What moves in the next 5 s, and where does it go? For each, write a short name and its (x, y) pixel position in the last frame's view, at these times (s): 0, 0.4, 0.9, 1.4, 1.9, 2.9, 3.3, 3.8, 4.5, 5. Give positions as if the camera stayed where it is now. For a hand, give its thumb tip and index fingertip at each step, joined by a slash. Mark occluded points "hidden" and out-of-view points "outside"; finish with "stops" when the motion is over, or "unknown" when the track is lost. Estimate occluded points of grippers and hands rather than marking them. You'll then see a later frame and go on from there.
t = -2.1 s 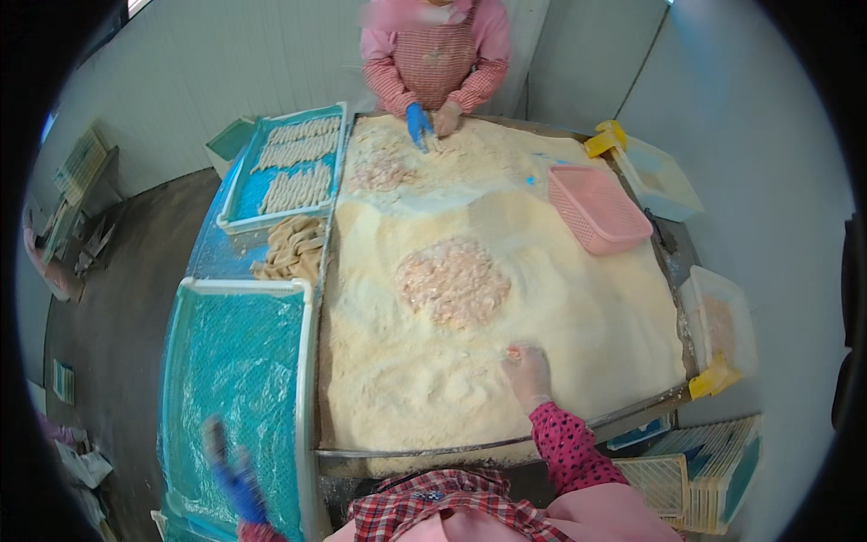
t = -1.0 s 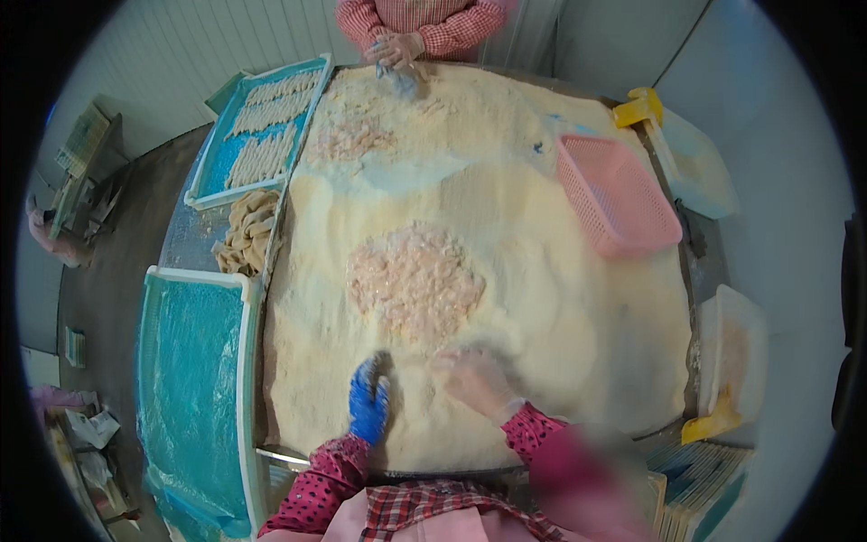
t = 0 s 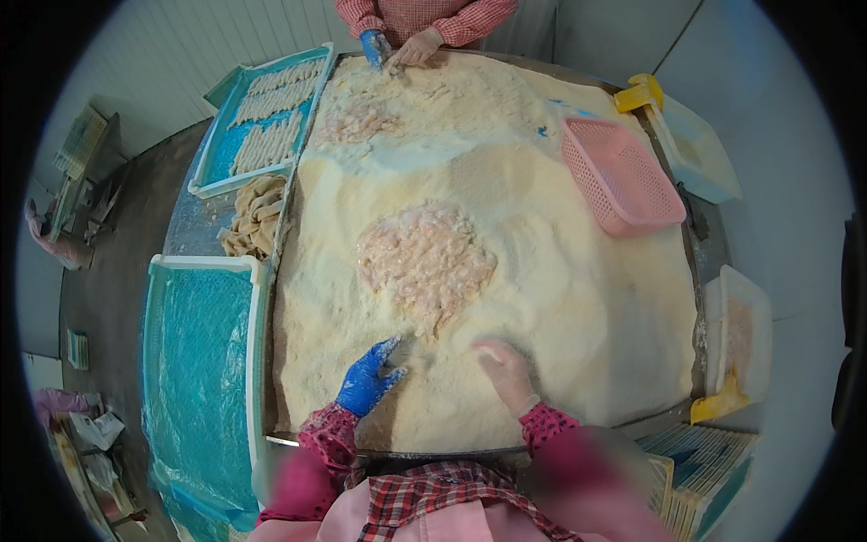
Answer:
breaded chicken strip: (417, 360) (394, 371) (364, 384) (367, 387) (364, 380) (237, 308) (248, 315) stops
breaded chicken strip: hidden hidden hidden hidden hidden (472, 298) (443, 358) (413, 367) (349, 357) (390, 382)
left hand: (393, 364)/(391, 340) (406, 373)/(404, 354) (348, 360)/(363, 342) (344, 351)/(357, 326) (355, 367)/(361, 332) (209, 308)/(223, 282) (222, 307)/(232, 285) (418, 381)/(420, 364) (355, 362)/(350, 343) (391, 397)/(393, 382)
right hand: (483, 363)/(482, 348) (483, 377)/(475, 364) (456, 362)/(451, 350) (396, 401)/(390, 365) (372, 426)/(370, 376) (460, 302)/(464, 295) (454, 352)/(457, 341) (479, 315)/(485, 309) (433, 389)/(427, 365) (493, 360)/(487, 341)

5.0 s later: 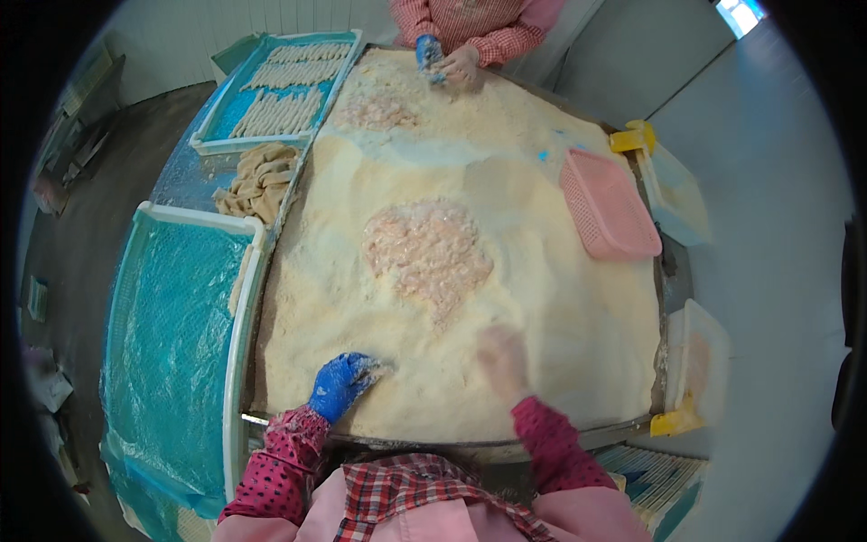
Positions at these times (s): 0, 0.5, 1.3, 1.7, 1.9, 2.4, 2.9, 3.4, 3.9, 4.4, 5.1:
breaded chicken strip: (379, 369) (377, 368) (398, 357) (394, 371) (352, 375) (385, 379) (354, 382) (216, 463) hidden hidden hidden
breaded chicken strip: hidden hidden hidden hidden hidden hidden hidden (479, 291) (447, 338) (424, 362) (416, 356)
left hand: (379, 384)/(382, 369) (382, 382)/(381, 363) (377, 350)/(387, 330) (399, 383)/(391, 329) (342, 355)/(351, 328) (384, 392)/(391, 339) (323, 368)/(337, 344) (185, 458)/(210, 441) (242, 410)/(239, 385) (407, 378)/(412, 355) (399, 368)/(406, 350)
right hand: (479, 358)/(475, 339) (490, 357)/(491, 336) (407, 380)/(405, 360) (392, 401)/(396, 336) (392, 380)/(396, 341) (383, 422)/(402, 354) (379, 363)/(400, 317) (464, 293)/(471, 289) (456, 356)/(454, 339) (439, 377)/(442, 359) (439, 372)/(436, 353)

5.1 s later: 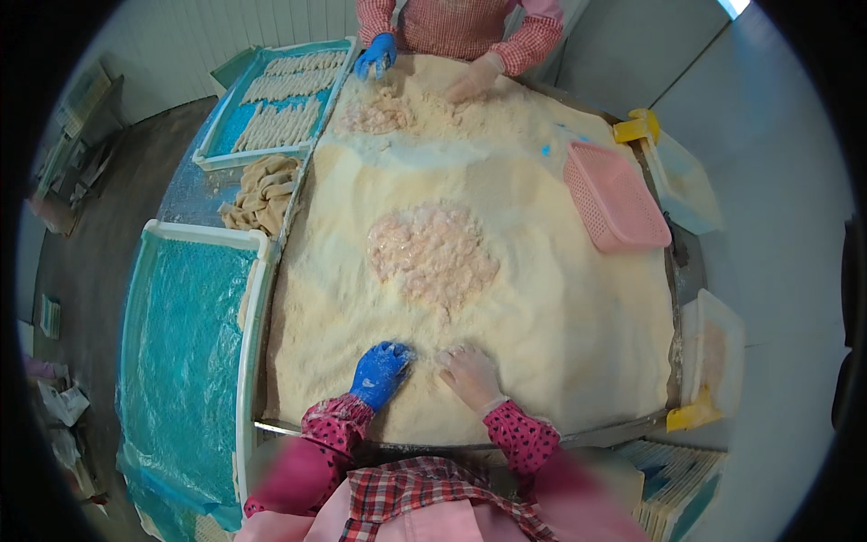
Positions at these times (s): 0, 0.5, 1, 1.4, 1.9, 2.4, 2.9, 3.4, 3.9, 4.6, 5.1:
breaded chicken strip: (424, 360) (413, 374) (401, 360) (378, 356) (388, 370) (385, 379) (403, 365) (369, 373) (338, 392) (274, 397) (235, 398)
left hand: (407, 373)/(413, 355) (372, 373)/(378, 364) (391, 361)/(396, 351) (363, 349)/(378, 335) (366, 351)/(376, 333) (379, 385)/(386, 341) (404, 375)/(406, 348) (364, 368)/(363, 331) (305, 373)/(325, 348) (259, 387)/(250, 354) (405, 368)/(412, 344)
right hand: (447, 375)/(444, 356) (465, 386)/(463, 361) (447, 380)/(444, 366) (433, 369)/(433, 352) (399, 389)/(403, 366) (387, 410)/(391, 344) (440, 382)/(455, 327) (381, 412)/(376, 354) (427, 326)/(438, 300) (460, 346)/(463, 333) (454, 333)/(456, 324)

